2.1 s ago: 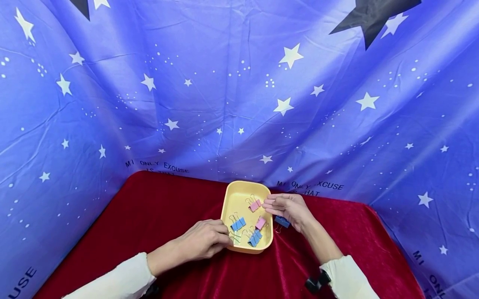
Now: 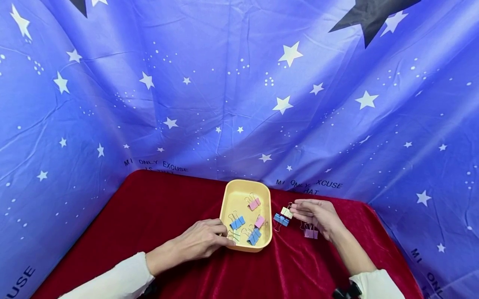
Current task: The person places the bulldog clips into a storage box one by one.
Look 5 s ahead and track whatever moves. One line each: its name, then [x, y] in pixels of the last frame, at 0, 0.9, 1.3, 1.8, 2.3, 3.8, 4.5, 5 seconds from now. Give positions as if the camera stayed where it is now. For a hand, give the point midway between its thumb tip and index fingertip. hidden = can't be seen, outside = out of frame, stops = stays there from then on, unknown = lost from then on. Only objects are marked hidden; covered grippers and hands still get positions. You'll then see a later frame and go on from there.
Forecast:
right hand: [302, 203] [312, 207] [318, 211] [323, 213] [323, 216] [318, 225] [320, 230] [320, 233]

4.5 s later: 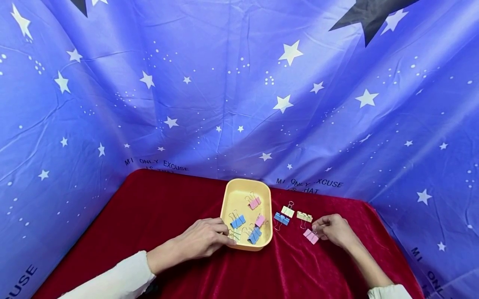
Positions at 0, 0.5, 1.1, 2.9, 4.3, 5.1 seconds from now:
pink bulldog clip: [311, 236] [309, 237] [303, 230] [287, 209] [267, 205] [260, 204]
right hand: [320, 229] [321, 232] [317, 230] [304, 209] [283, 202] [276, 202]

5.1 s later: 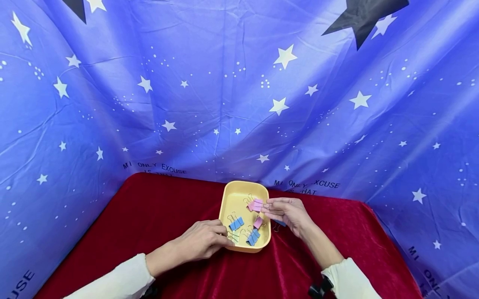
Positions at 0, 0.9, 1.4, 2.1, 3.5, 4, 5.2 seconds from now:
pink bulldog clip: [257, 205] [254, 205] [253, 206] [248, 217] stops
right hand: [274, 204] [269, 203] [268, 204] [272, 205] [285, 211] [290, 213] [308, 215]

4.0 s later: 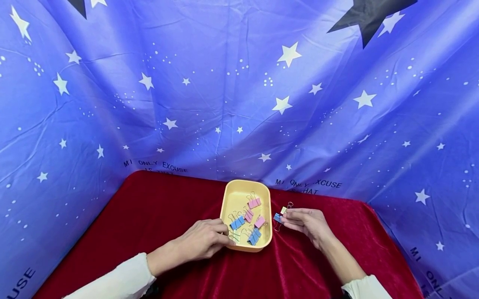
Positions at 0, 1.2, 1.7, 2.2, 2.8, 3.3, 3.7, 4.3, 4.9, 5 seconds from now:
right hand: [291, 213] [310, 215] stops

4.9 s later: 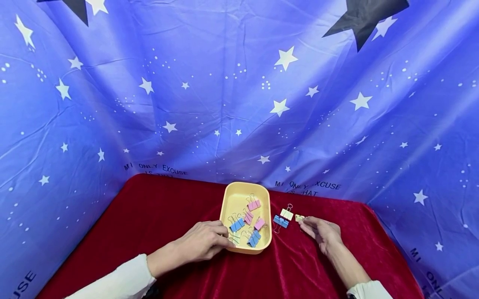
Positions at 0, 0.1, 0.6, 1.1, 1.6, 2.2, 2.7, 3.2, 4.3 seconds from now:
pale yellow bulldog clip: [300, 218] [299, 219] [300, 221] [304, 219] [305, 214] [303, 205] [296, 202] [288, 200] [267, 199]
right hand: [312, 219] [312, 220] [314, 222] [317, 223] [317, 217] [316, 209] [308, 206] [301, 204] [282, 203]

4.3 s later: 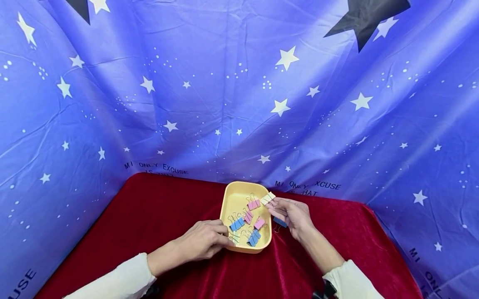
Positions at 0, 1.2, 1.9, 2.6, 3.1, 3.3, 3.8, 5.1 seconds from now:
pale yellow bulldog clip: [267, 199] [258, 199] [254, 215] stops
right hand: [282, 202] [273, 203] [276, 201] [282, 204] [287, 206] [288, 208] [290, 211] [292, 223]

